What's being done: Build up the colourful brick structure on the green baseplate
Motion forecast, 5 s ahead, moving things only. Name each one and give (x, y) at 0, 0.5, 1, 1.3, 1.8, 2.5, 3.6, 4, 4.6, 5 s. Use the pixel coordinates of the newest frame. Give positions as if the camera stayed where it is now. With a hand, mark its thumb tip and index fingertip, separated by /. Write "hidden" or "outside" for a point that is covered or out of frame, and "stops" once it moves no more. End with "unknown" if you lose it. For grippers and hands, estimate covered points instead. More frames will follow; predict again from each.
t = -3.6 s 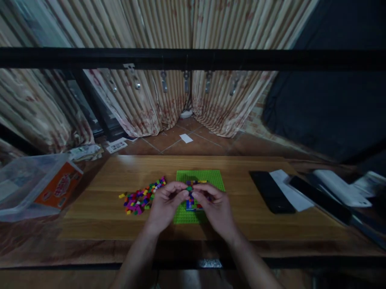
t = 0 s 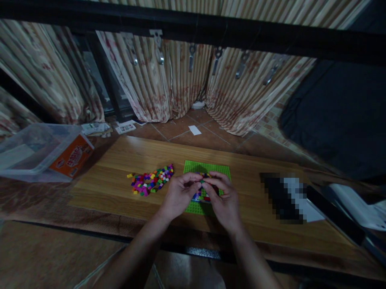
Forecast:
left hand: (202, 185)/(204, 181) (203, 184)/(205, 181) (203, 185)/(205, 182) (202, 184)/(205, 182) (203, 185)/(205, 182) (203, 186)/(205, 183) (194, 183)/(197, 182) (194, 183)/(197, 183) (162, 174)/(167, 170) (171, 170)/(173, 167)
right hand: (206, 185)/(202, 181) (205, 184)/(203, 182) (205, 185)/(203, 182) (205, 185)/(202, 182) (206, 184)/(202, 182) (207, 184)/(203, 182) (209, 186)/(213, 179) (207, 187)/(212, 179) (223, 179)/(222, 177) (221, 179)/(221, 178)

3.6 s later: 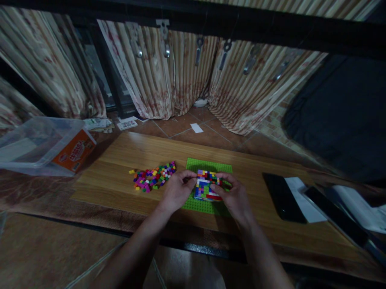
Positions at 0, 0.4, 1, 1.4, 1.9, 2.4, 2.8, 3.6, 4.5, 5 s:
small yellow brick: (131, 172) (131, 172) (131, 172) (131, 172) (131, 172) hidden hidden (213, 183) stops
left hand: (197, 180)/(199, 179) (196, 180)/(199, 181) (164, 171)/(169, 167) (173, 167)/(175, 164) (176, 173)/(179, 174) (141, 169)/(146, 162) (132, 173)/(136, 172) (208, 185)/(213, 174) (201, 178)/(199, 169) (208, 181)/(200, 168)
right hand: (212, 184)/(215, 177) (210, 184)/(215, 177) (226, 177)/(225, 175) (224, 177)/(223, 176) (224, 178)/(223, 177) (224, 179)/(222, 178) (224, 177)/(223, 177) (218, 185)/(214, 180) (215, 187)/(216, 183) (215, 185)/(217, 181)

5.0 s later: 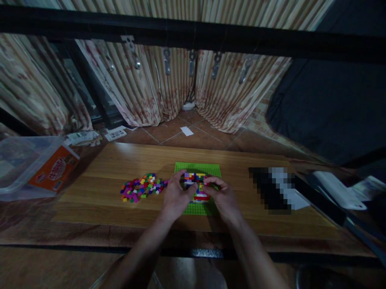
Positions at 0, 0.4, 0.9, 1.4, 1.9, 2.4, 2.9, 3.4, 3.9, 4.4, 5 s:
small yellow brick: (171, 183) (171, 183) (171, 183) (171, 183) (171, 183) (188, 180) (198, 184) (206, 186) stops
left hand: (195, 184)/(188, 172) (197, 185)/(188, 172) (197, 184)/(189, 173) (155, 177)/(162, 173) (169, 185)/(176, 186) (187, 182)/(190, 179) (198, 187)/(198, 183) (183, 178)/(184, 176) (183, 180)/(185, 177) (184, 181)/(187, 179) (162, 179)/(168, 176)
right hand: (202, 186)/(204, 183) (202, 188)/(205, 181) (202, 187)/(204, 181) (205, 183)/(207, 178) (206, 182)/(207, 178) (207, 181)/(205, 176) (202, 186)/(199, 183) (208, 186)/(205, 187) (207, 186)/(204, 189) (204, 187)/(208, 182) (217, 178)/(217, 181)

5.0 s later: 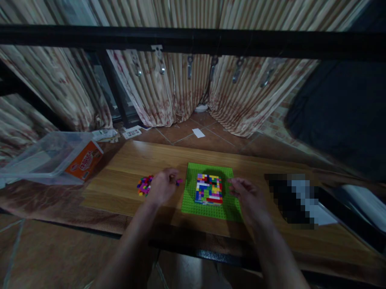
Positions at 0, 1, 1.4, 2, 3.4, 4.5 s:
small magenta brick: (180, 181) (205, 181) (215, 185) (222, 190) (215, 185) (212, 188)
left hand: (176, 177)/(181, 174) (202, 185)/(204, 184) (213, 188)/(214, 189) (200, 179)/(201, 179) (210, 187)/(210, 179) (213, 187)/(213, 180)
right hand: (231, 181)/(230, 183) (217, 185)/(214, 180) (218, 186)/(216, 184) (221, 190)/(221, 189) (217, 188)/(214, 182) (214, 191)/(210, 188)

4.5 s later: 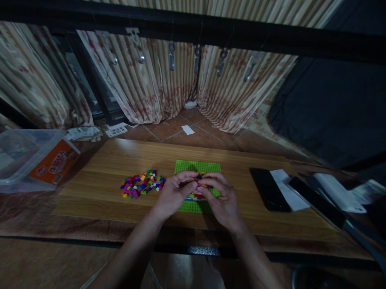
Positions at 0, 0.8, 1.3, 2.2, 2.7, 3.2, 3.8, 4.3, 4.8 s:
small magenta brick: (199, 185) (207, 183) (209, 189) (209, 189) (208, 189) (208, 189) (208, 189) hidden hidden
small dark purple brick: hidden hidden hidden (160, 178) (161, 181) (163, 184) (180, 182) (206, 185) (207, 188)
left hand: (200, 184)/(200, 176) (196, 180)/(196, 175) (184, 178)/(185, 175) (188, 181)/(188, 176) (175, 175)/(177, 173) (163, 185)/(169, 184) (179, 183)/(185, 182) (207, 189)/(209, 191) (206, 188)/(207, 185)
right hand: (200, 188)/(197, 185) (209, 187)/(206, 184) (207, 190)/(209, 188) (207, 190)/(211, 187) (213, 187)/(215, 190) (214, 182)/(215, 186) (215, 178)/(216, 184) (210, 182)/(209, 187) (209, 181)/(208, 186)

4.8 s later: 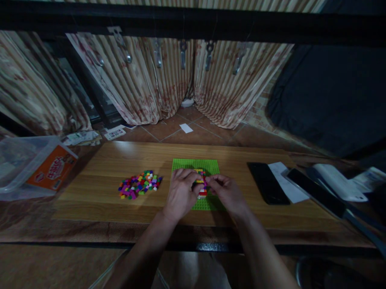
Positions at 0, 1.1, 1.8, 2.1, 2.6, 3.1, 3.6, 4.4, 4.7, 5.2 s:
small red brick: (160, 179) (160, 179) (160, 179) (160, 179) (160, 179) (160, 179) (160, 179) (160, 179) (159, 182) (181, 177)
left hand: (202, 185)/(203, 182) (204, 185)/(202, 182) (201, 185)/(201, 182) (202, 185)/(202, 183) (199, 185)/(201, 181) (194, 182)/(201, 182) (186, 178)/(192, 176) (158, 186)/(160, 184) (158, 184)/(160, 184) (179, 182)/(182, 176)
right hand: (205, 178)/(205, 183) (202, 180)/(204, 184) (202, 182)/(204, 184) (201, 181)/(204, 184) (207, 176)/(204, 186) (198, 180)/(201, 178) (201, 178)/(201, 180) (209, 173)/(209, 176) (206, 175)/(207, 175) (199, 179)/(198, 174)

